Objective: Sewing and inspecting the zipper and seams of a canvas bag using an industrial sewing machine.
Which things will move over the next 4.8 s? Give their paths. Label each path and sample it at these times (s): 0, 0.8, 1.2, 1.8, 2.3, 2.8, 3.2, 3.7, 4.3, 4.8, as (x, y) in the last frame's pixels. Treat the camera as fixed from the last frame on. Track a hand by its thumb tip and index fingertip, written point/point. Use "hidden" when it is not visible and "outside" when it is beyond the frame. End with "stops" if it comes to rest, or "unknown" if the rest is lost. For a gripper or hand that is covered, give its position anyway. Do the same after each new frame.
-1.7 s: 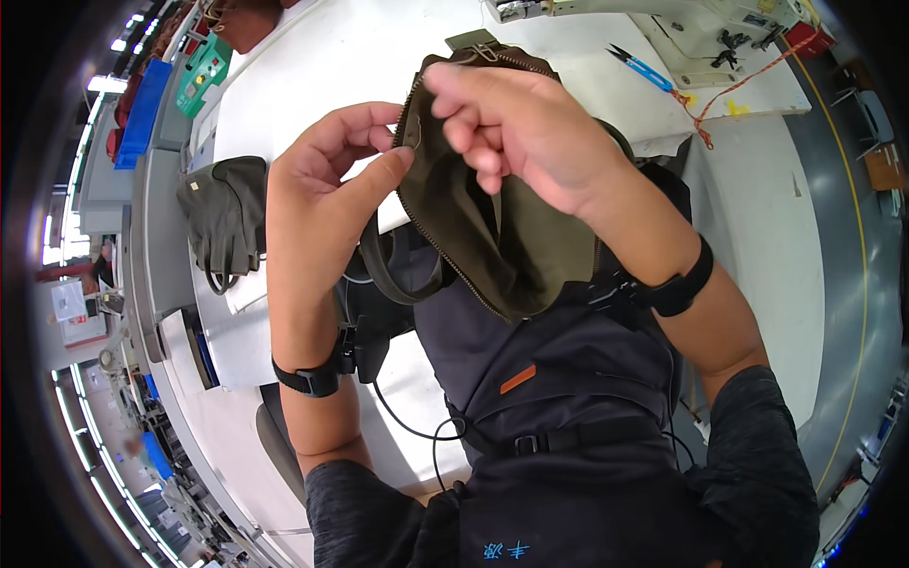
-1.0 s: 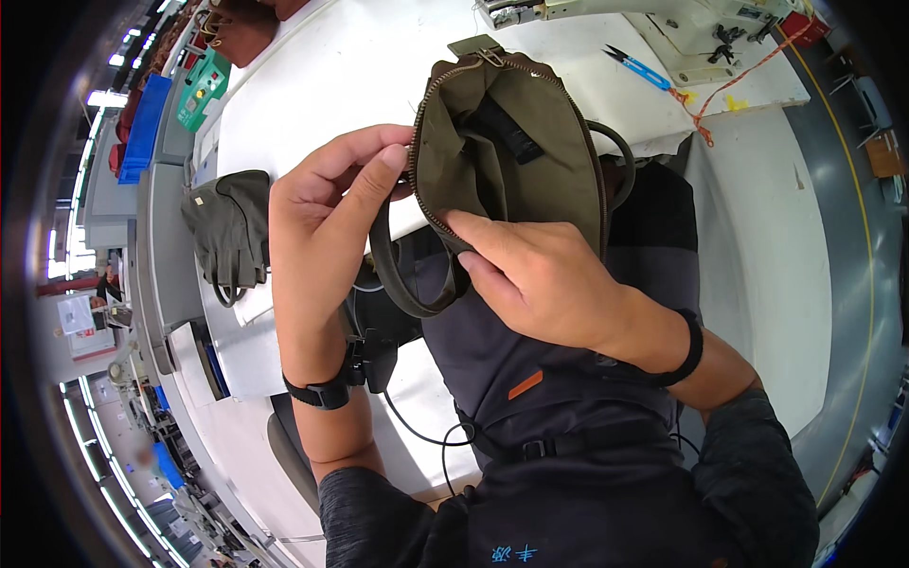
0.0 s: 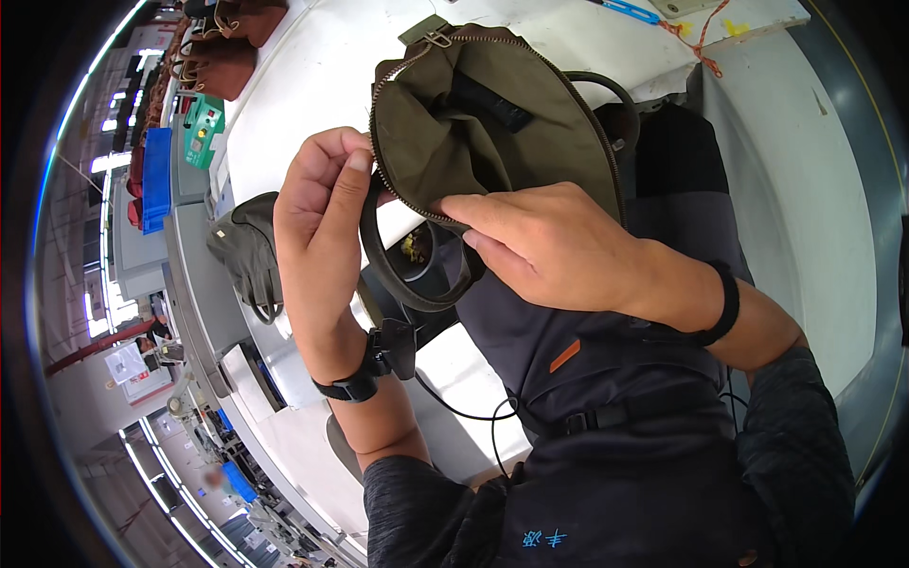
olive green canvas bag: (494, 139) (487, 128) (330, 167) (367, 141) (372, 140) (339, 115) (287, 69) outside outside outside
left hand: (356, 154)/(372, 145) (301, 233)/(306, 218) (417, 307)/(285, 255) (421, 240)/(361, 214) (429, 229)/(386, 208) (337, 203)/(319, 170) (251, 126)/(246, 121) (267, 18)/(278, 15) outside outside
right hand: (481, 240)/(451, 208) (433, 216)/(407, 179) (243, 150)/(259, 132) (530, 60)/(522, 58) (514, 58)/(506, 60) (496, 58)/(489, 59) (516, 69)/(509, 66) (544, 69)/(534, 70) (574, 108)/(566, 107) (547, 80)/(542, 83)

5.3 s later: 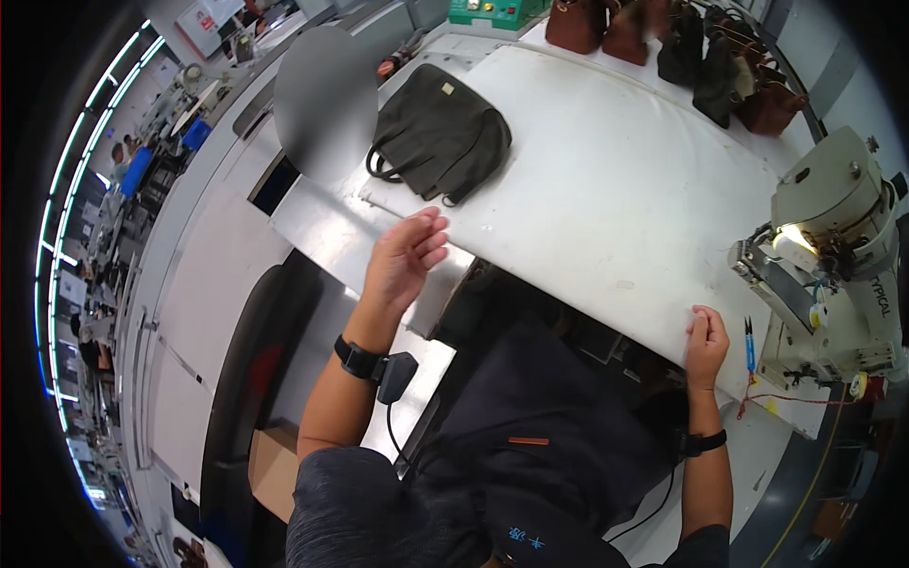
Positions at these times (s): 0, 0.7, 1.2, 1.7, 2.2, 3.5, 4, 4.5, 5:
olive green canvas bag: (442, 133) (442, 133) (442, 133) (442, 133) (442, 133) (442, 133) (442, 133) (500, 176) (521, 185)
left hand: (411, 212)/(427, 211) (273, 213)/(272, 212) (271, 215)/(270, 216) (268, 213)/(271, 214) (266, 233)/(271, 225) (385, 177)/(392, 190) (384, 141)/(399, 157) (467, 210)/(478, 202) (462, 174)/(518, 188)

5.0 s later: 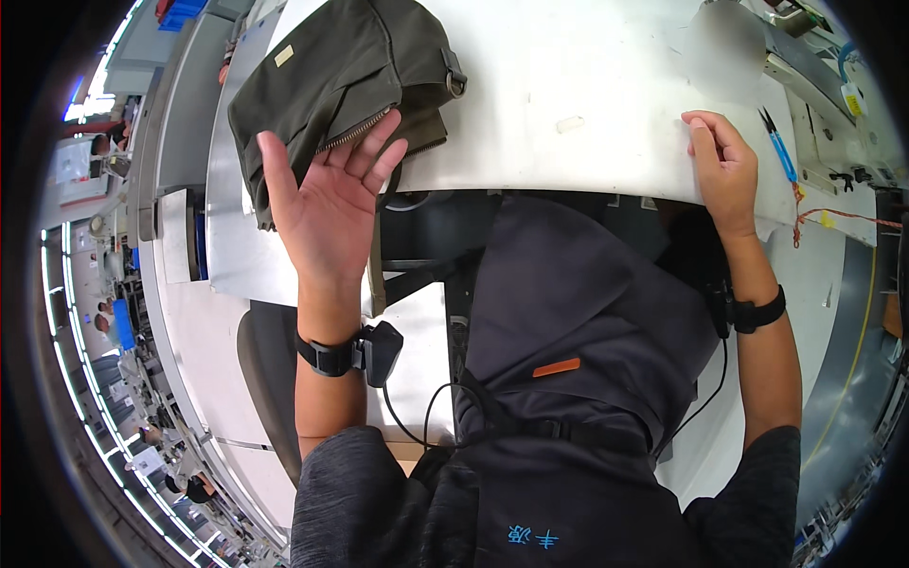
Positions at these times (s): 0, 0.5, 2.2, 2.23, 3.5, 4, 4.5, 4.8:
olive green canvas bag: (345, 92) (338, 101) (346, 105) (342, 108) (552, 389) (496, 249) (479, 239) (484, 245)
blue thread snips: (780, 148) (780, 148) (780, 148) (780, 148) (793, 159) (810, 246) (814, 242) (806, 237)
left hand: (257, 146)/(347, 98) (315, 126)/(372, 113) (275, 203)/(299, 174) (278, 202)/(297, 178) (278, 432)/(318, 379) (322, 222)/(361, 132) (422, 171)/(450, 138) (431, 174)/(450, 142)
right hand: (694, 123)/(685, 118) (698, 123)/(688, 118) (690, 126)/(684, 122) (688, 125)/(682, 122) (795, 164)/(795, 145) (814, 254)/(810, 242) (818, 236)/(813, 231) (810, 230)/(804, 227)

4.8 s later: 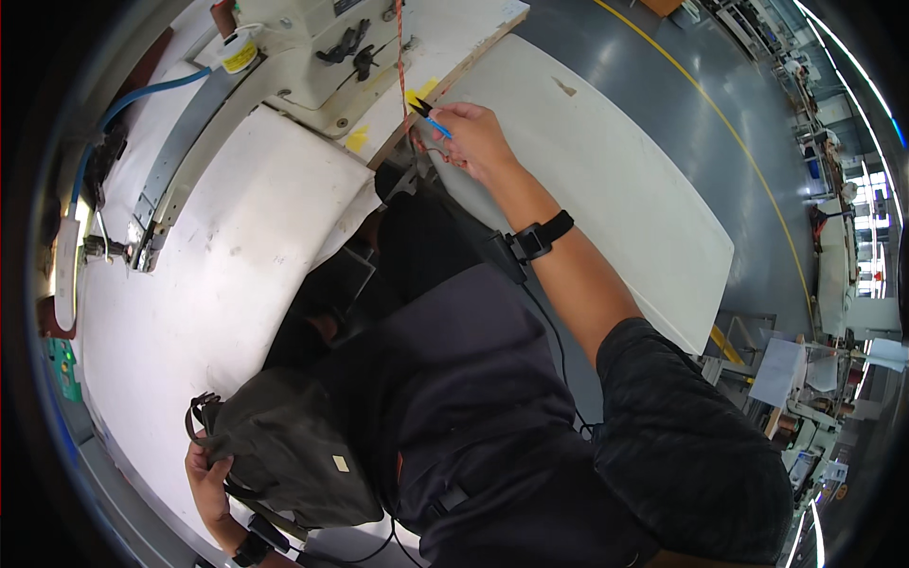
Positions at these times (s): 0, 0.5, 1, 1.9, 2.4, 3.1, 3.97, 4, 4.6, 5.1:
olive green canvas bag: (294, 449) (296, 448) (294, 450) (301, 452) (292, 467) (295, 463) (298, 471) (298, 471) (304, 464) (312, 469)
blue thread snips: (436, 124) (450, 106) (432, 121) (498, 167) (273, 357) (262, 374) (258, 371) (257, 370) (271, 363) (273, 372)
left hand: (228, 457)/(216, 429) (229, 456)/(216, 429) (229, 457)/(215, 429) (231, 451)/(228, 420) (228, 433)/(233, 418) (232, 429)/(234, 403) (234, 419)/(242, 404) (235, 417)/(243, 402) (239, 411)/(241, 400) (258, 418)/(245, 414)
right hand: (434, 114)/(432, 118) (451, 101)/(450, 102) (431, 110)/(437, 134) (483, 150)/(473, 157) (270, 377)/(265, 359) (251, 390)/(264, 383) (252, 389)/(264, 384) (252, 388)/(263, 383) (265, 395)/(265, 382) (269, 409)/(272, 402)

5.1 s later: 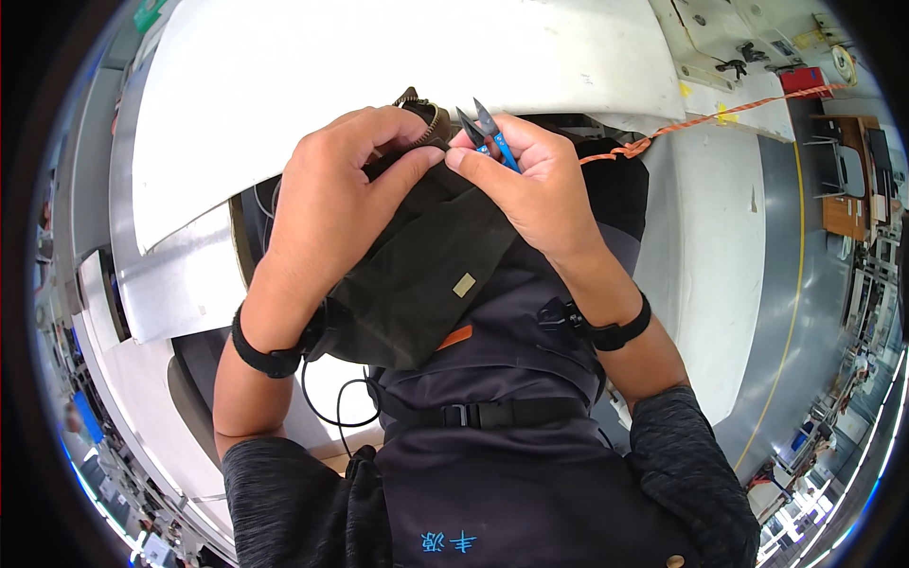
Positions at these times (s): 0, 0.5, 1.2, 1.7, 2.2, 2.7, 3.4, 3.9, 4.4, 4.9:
olive green canvas bag: (415, 256) (415, 254) (424, 250) (415, 250) (406, 272) (403, 293) (355, 4) (385, 20) (374, 47) (395, 35)
blue thread snips: (490, 136) (493, 132) (505, 131) (562, 38) (591, 36) stops
left hand: (427, 151)/(412, 134) (424, 143)/(424, 130) (437, 152)/(441, 135) (426, 160)/(423, 156) (373, 264)/(379, 248) (351, 305)/(353, 293) outside outside outside outside
right hand: (452, 157)/(456, 156) (462, 154)/(461, 160) (473, 153)/(472, 156) (540, 34)/(540, 15) (463, 209)/(470, 199) (459, 271)/(456, 253) outside outside/(451, 15) outside outside

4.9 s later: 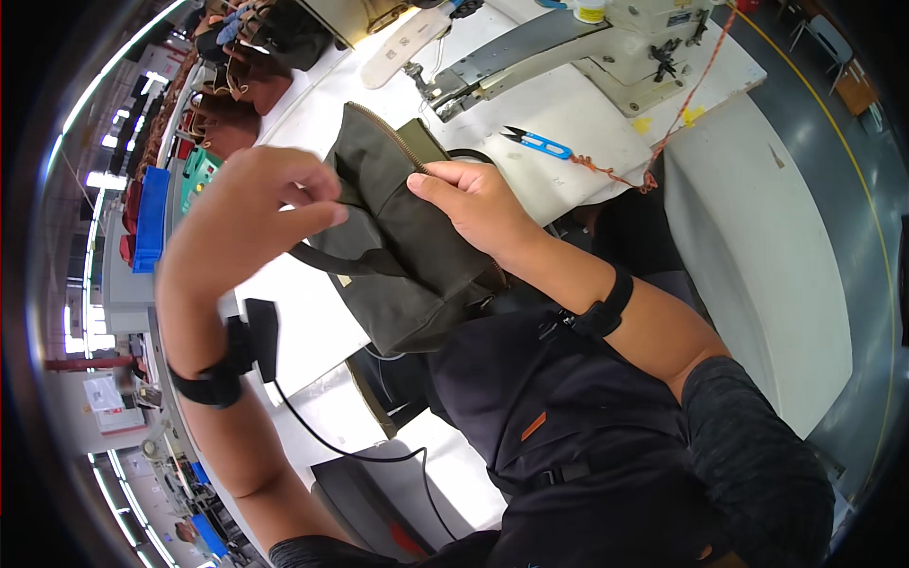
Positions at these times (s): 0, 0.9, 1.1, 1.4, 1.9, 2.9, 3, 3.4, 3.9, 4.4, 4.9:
olive green canvas bag: (405, 239) (432, 226) (433, 227) (434, 226) (420, 203) (437, 199) (438, 200) (447, 194) (452, 192) (443, 182) (448, 173)
left hand: (329, 204)/(321, 197) (442, 100)/(413, 97) (450, 110)/(410, 105) (435, 113)/(417, 142) (391, 96)/(388, 113) (407, 115)/(396, 98) (413, 116)/(406, 105) (396, 127)/(387, 137) (428, 151)/(415, 105) (451, 187)/(410, 131) (475, 165)/(444, 134)
right hand: (414, 185)/(406, 195) (441, 162)/(435, 177) (443, 166)/(434, 178) (448, 163)/(435, 171) (440, 124)/(425, 141) (450, 133)/(442, 152) (454, 132)/(447, 148) (443, 107)/(444, 88) (459, 85)/(473, 82) (445, 123)/(450, 151) (448, 122)/(438, 143)

